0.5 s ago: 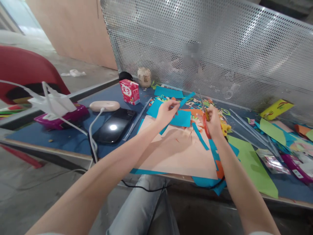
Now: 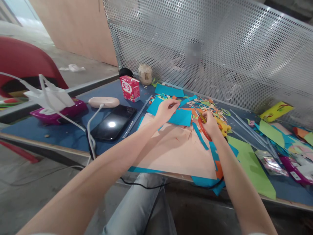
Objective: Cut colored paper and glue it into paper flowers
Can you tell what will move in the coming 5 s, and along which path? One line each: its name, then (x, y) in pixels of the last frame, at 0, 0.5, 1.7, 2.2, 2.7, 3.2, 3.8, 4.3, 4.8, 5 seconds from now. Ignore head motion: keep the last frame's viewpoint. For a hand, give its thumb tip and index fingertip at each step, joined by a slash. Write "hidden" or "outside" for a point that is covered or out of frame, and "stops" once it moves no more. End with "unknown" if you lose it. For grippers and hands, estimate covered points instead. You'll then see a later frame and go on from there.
scissors with red and yellow handles: (202, 121) (201, 116) (193, 125) (191, 125) (191, 126) (200, 119) (202, 118) stops
long blue paper strip: (180, 106) (180, 111) (181, 111) (180, 112) (180, 111) (180, 99) (185, 107) (186, 107) (184, 107) (176, 99)
left hand: (180, 105)/(181, 106) (184, 109)/(184, 108) (183, 108)/(182, 108) (183, 108)/(182, 108) (183, 107)/(182, 108) (178, 103)/(177, 104) (181, 109)/(182, 109) (181, 109)/(181, 109) (179, 109)/(179, 110) (173, 105)/(173, 105)
right hand: (192, 120)/(202, 117) (194, 117)/(202, 117) (190, 129)/(195, 125) (189, 130)/(195, 126) (189, 131)/(195, 127) (194, 123)/(202, 120) (195, 119)/(204, 118) (195, 119)/(205, 119) (198, 117)/(208, 120) (199, 119)/(210, 121)

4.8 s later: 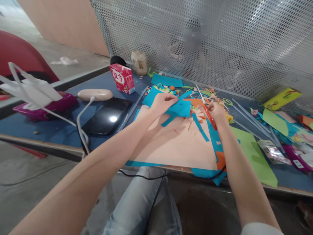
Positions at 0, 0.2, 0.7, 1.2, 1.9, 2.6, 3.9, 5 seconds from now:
scissors with red and yellow handles: (205, 106) (205, 108) (183, 118) (172, 132) (173, 133) (172, 134) (171, 132) (233, 100)
long blue paper strip: (182, 97) (173, 88) (160, 73) (166, 120) (169, 119) stops
rectangular blue paper sheet: (171, 106) (171, 106) (171, 106) (171, 106) (169, 102) (185, 77) (172, 71) (198, 99)
left hand: (177, 100)/(177, 100) (170, 95)/(170, 96) (159, 83)/(158, 83) (170, 120)/(169, 121) (155, 97)/(153, 97) (172, 78)/(172, 76) (159, 83)/(156, 81) (174, 95)/(178, 99)
right hand: (198, 108)/(209, 110) (199, 110)/(210, 111) (184, 122)/(190, 119) (176, 136)/(178, 130) (178, 138)/(176, 127) (224, 98)/(224, 99) (186, 134)/(180, 129) (211, 100)/(222, 103)

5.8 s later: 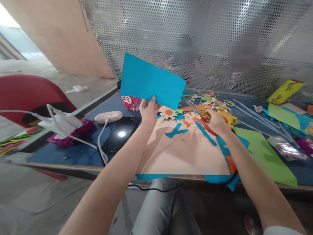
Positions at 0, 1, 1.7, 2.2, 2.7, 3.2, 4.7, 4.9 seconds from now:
scissors with red and yellow handles: (203, 116) (195, 120) stops
rectangular blue paper sheet: (152, 82) (158, 81) stops
left hand: (156, 95)/(151, 99) (163, 96)/(156, 103) (162, 96)/(157, 100) stops
right hand: (198, 119)/(202, 117) (192, 128)/(197, 127) (192, 128)/(197, 127) (191, 129)/(197, 128) (191, 129)/(197, 128) (191, 130)/(197, 128) (191, 130)/(199, 130) (191, 130)/(201, 130)

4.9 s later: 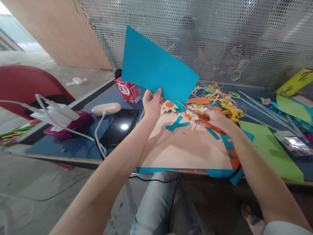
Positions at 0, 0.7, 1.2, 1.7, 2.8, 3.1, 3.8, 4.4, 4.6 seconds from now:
rectangular blue paper sheet: (157, 69) (159, 69) (159, 70) (160, 69) (163, 71) (164, 70) (166, 72) (167, 74) (168, 74)
left hand: (161, 87)/(157, 90) (163, 88)/(157, 93) (163, 87)/(156, 94) (164, 88)/(157, 93) (167, 90)/(161, 91) (168, 90)/(162, 90) (170, 91)/(165, 90) stops

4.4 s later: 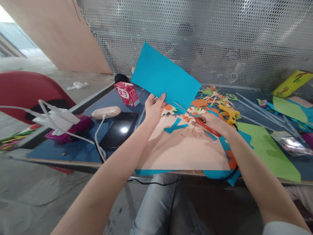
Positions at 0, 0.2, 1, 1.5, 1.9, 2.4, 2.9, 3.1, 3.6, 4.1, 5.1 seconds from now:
rectangular blue paper sheet: (164, 78) (166, 78) (168, 80) (166, 78) (167, 78) (168, 78) (170, 82) (172, 82) (174, 86) (168, 87) (173, 84)
left hand: (167, 95)/(162, 94) (168, 95)/(163, 94) (169, 96)/(164, 96) (169, 96)/(163, 97) (169, 96)/(164, 96) (170, 96)/(165, 95) (170, 97)/(166, 96) (171, 97)/(167, 96) (171, 97)/(167, 95) (162, 91)/(160, 91) (167, 94)/(164, 87)

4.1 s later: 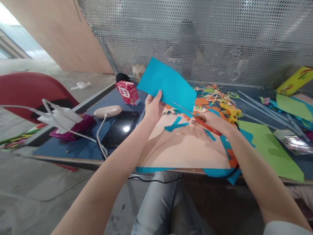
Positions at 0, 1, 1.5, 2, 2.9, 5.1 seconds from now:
rectangular blue paper sheet: (168, 86) (173, 82) hidden hidden hidden (174, 84)

